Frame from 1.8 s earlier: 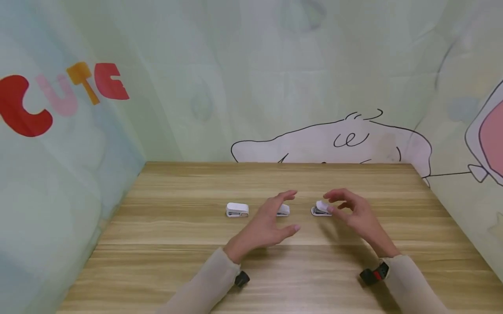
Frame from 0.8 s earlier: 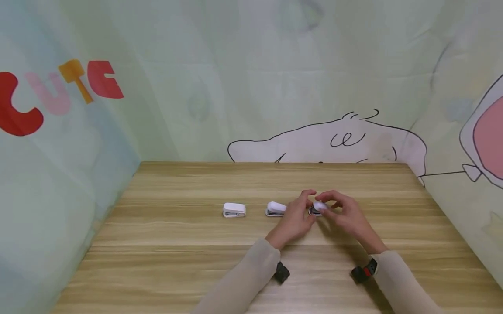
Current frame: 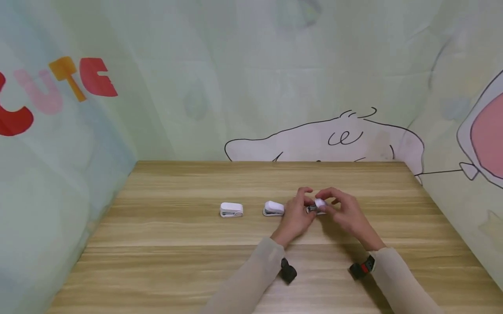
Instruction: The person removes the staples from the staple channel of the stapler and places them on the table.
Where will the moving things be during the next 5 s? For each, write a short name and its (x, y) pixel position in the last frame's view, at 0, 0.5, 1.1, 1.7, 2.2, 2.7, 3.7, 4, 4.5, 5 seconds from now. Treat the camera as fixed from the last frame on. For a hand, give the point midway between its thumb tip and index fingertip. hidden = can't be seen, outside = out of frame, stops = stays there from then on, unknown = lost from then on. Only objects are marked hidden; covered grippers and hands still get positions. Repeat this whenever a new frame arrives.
short silver strip of staples: hidden (313, 207) (313, 207) (313, 207) (313, 207) (313, 207) (312, 206) (313, 206) (321, 212) (325, 219)
right hand: (309, 201) (327, 198) (332, 198) (314, 208) (310, 210) (308, 209) (307, 205) (307, 204) (318, 211) (318, 218)

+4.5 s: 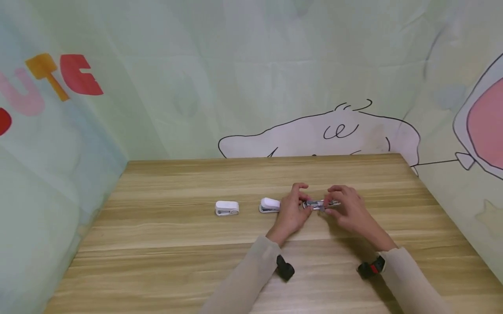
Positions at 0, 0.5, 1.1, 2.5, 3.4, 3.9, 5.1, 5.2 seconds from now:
left hand: (300, 196) (300, 196) (301, 195) (255, 201) (255, 201) (255, 201) (255, 205) (255, 206)
right hand: (315, 207) (315, 213) (320, 204) (290, 199) (258, 201) (257, 201) (268, 197) (270, 197)

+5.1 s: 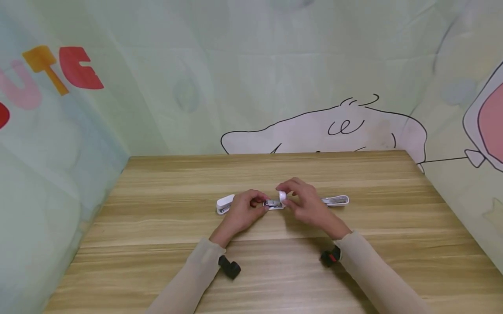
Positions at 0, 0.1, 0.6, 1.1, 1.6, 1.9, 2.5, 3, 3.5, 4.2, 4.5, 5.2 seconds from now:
short silver strip of staples: (270, 202) (270, 202) (270, 202) (270, 202) (270, 202) (270, 202) (269, 201) (269, 201) (273, 202) (283, 209) (283, 212) (278, 214)
right hand: (271, 195) (273, 195) (287, 197) (284, 198) (270, 204) (267, 205) (264, 203) (262, 200) (265, 200) (276, 209) (275, 212) (278, 204)

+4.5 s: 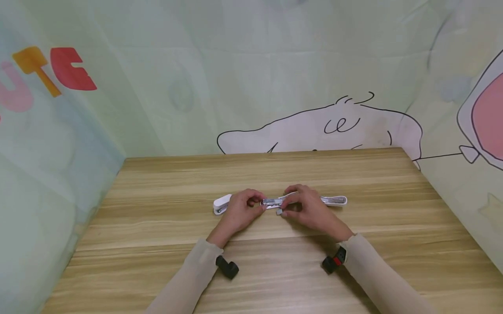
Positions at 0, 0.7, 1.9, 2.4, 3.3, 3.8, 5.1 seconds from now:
left hand: (256, 202) (256, 202) (210, 201) (212, 205) stops
right hand: (272, 212) (275, 203) (243, 186) (215, 191) (206, 202) (219, 194) (226, 194)

